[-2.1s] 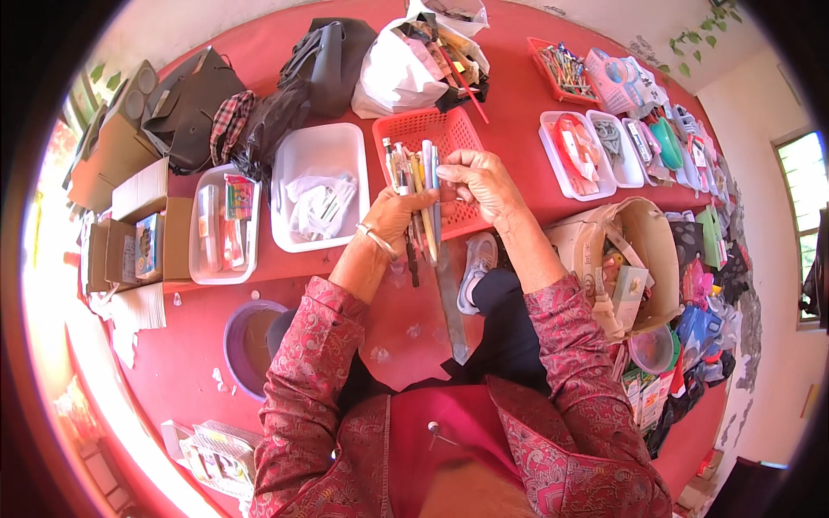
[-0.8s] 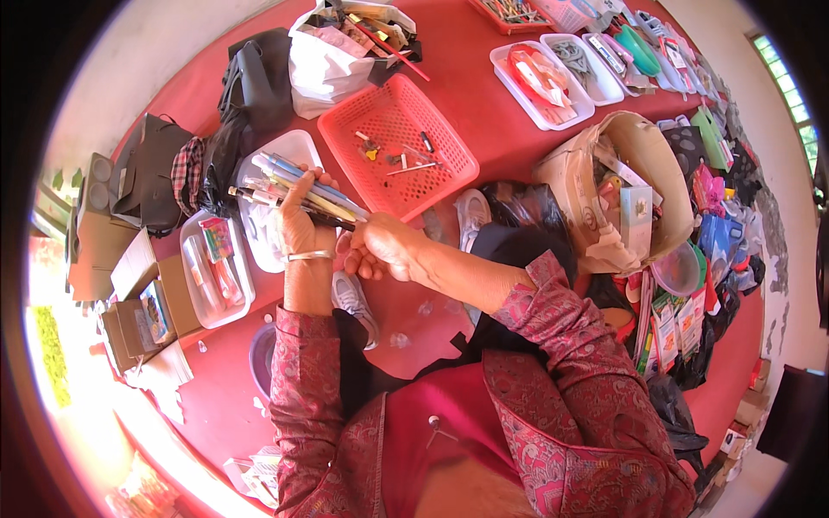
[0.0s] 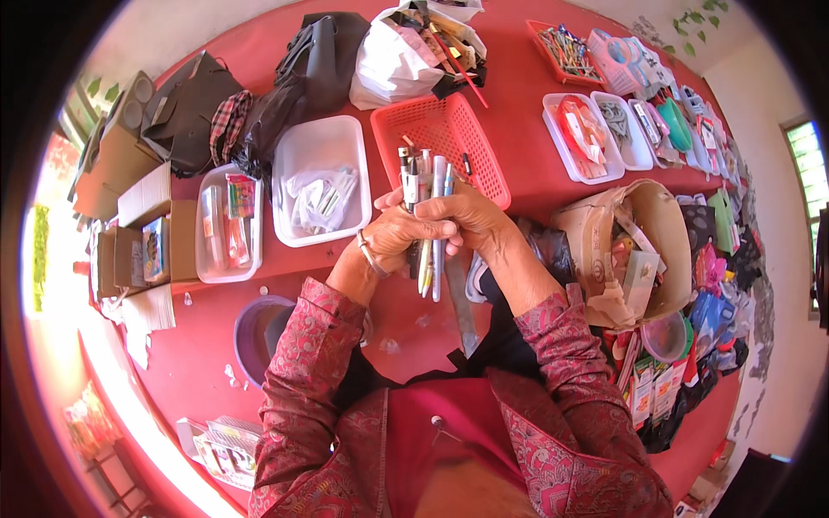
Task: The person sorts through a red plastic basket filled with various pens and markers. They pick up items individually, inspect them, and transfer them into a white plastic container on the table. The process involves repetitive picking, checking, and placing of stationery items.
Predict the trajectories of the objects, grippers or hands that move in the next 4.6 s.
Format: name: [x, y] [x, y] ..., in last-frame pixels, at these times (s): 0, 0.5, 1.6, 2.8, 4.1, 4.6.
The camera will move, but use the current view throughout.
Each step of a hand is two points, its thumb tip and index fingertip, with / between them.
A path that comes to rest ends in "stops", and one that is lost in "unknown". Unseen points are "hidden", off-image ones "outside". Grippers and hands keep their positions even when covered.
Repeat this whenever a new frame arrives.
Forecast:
bundle of pens and pencils: [425, 214] [451, 188] [472, 189] [416, 147] [289, 152] [328, 181]
clear plastic bag: [321, 198] [321, 198] [321, 198] [321, 194] [307, 209] [316, 198]
left hand: [453, 229]/[452, 211] [422, 176]/[448, 180] [401, 160]/[470, 203] [293, 189]/[282, 193] [282, 213]/[254, 194] [304, 223]/[265, 192]
right hand: [423, 205]/[400, 196] [444, 166]/[428, 161] [463, 150]/[450, 149] [403, 133]/[406, 121] [270, 144]/[272, 133] [326, 160]/[334, 152]

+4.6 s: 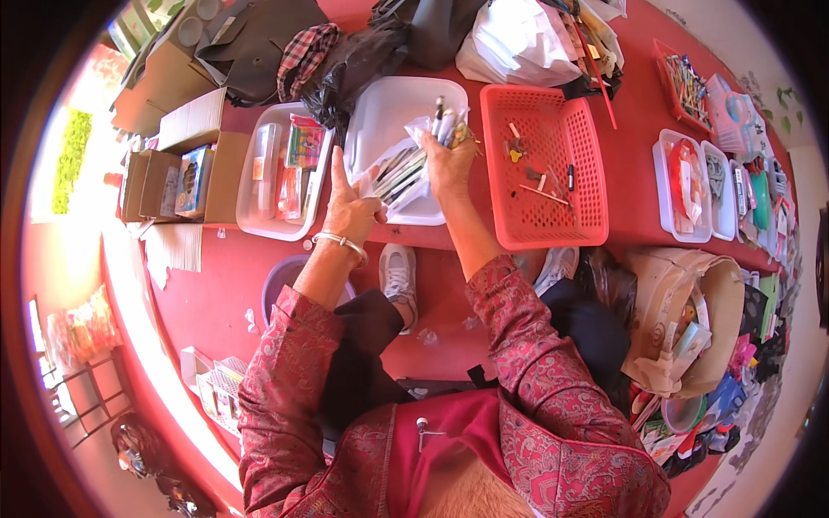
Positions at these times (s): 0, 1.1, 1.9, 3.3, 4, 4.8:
bundle of pens and pencils: [417, 158] [401, 154] [379, 172] [403, 173] stops
clear plastic bag: [399, 179] [386, 191] [386, 188] [394, 174] [399, 174] [394, 167]
left hand: [379, 206]/[335, 154] [366, 204]/[327, 153] [340, 182]/[328, 160] [340, 182]/[315, 153] [360, 177]/[339, 146] [326, 166]/[326, 149]
right hand: [420, 132]/[431, 126] [387, 133]/[391, 124] [391, 172]/[381, 168] [394, 171]/[380, 159] [441, 119]/[446, 120] [441, 128]/[439, 131]

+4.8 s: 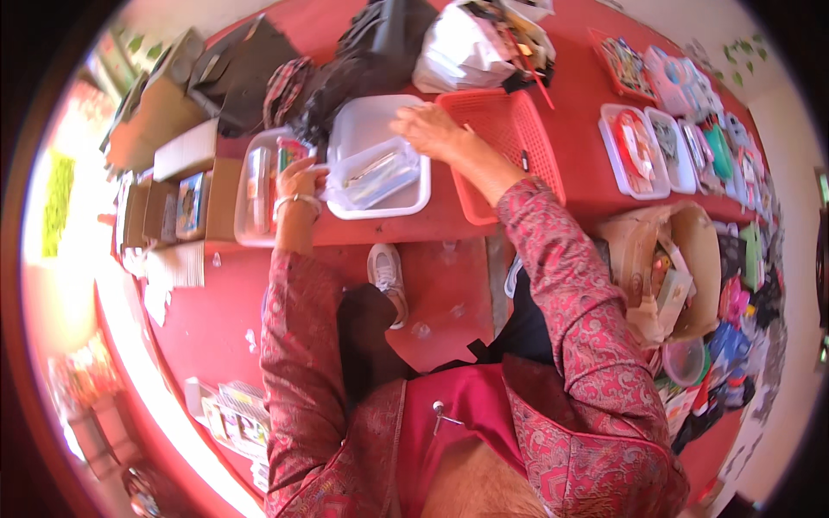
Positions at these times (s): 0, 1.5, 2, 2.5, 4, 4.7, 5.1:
thin white pen: hidden [499, 178] [509, 151] [528, 139] [512, 119] [526, 132] [530, 136]
short white pen cap: [501, 167] [501, 167] [509, 157] [517, 146] [505, 123] hidden hidden
left hand: [315, 170]/[314, 157] [477, 286]/[481, 277] [476, 285]/[475, 277] [479, 284]/[477, 276] [467, 147]/[483, 152] [457, 156]/[439, 143] [459, 169]/[444, 155]
right hand: [406, 128]/[404, 131] [509, 178]/[508, 175] [500, 161]/[508, 166] [518, 144]/[518, 149] [496, 105]/[496, 126] [508, 130]/[496, 125] [523, 142]/[518, 145]

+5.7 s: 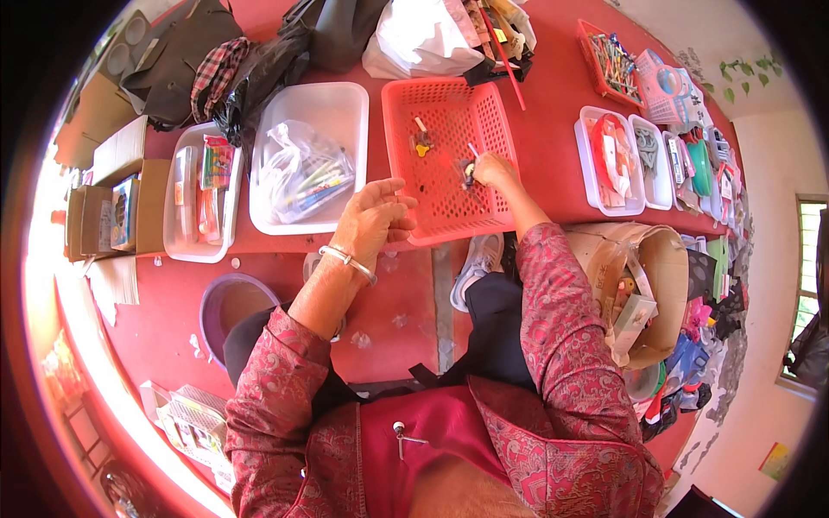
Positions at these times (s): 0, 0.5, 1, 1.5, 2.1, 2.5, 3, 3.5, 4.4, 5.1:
thin white pen: [479, 158] [437, 121] [488, 122] [469, 143] [462, 128] [454, 128] [458, 121] [495, 149] [481, 226] [455, 229]
key ring with yellow key: [421, 145] [422, 146] [465, 127] [452, 184] [409, 193] [404, 190] [404, 189] [374, 229] [447, 248] [404, 236]
left hand: [399, 206]/[401, 186] [403, 209]/[409, 198] [412, 214]/[423, 209] [384, 192]/[389, 181] [409, 190]/[423, 171] [408, 188]/[425, 171] [408, 185]/[425, 166] [424, 193]/[429, 167] [394, 190]/[404, 180] [381, 199]/[387, 177]
right hand: [475, 172]/[478, 172] [426, 126]/[432, 124] [469, 126]/[467, 129] [454, 170]/[449, 173] [431, 138]/[434, 150] [422, 142]/[428, 153] [423, 131]/[433, 147] [458, 159]/[465, 169] [446, 237]/[444, 225] [469, 191]/[453, 204]

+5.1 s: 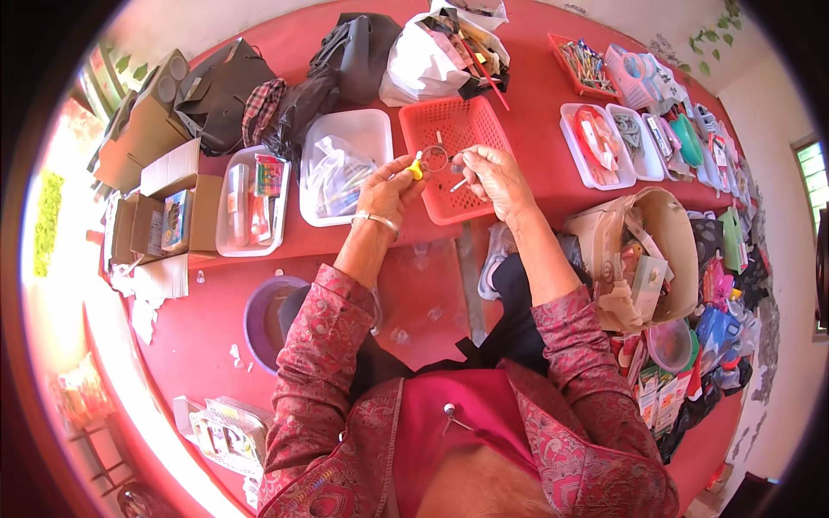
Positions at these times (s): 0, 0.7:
clear plastic bag: [337, 176] [356, 172]
left hand: [409, 169]/[411, 157] [343, 151]/[333, 143]

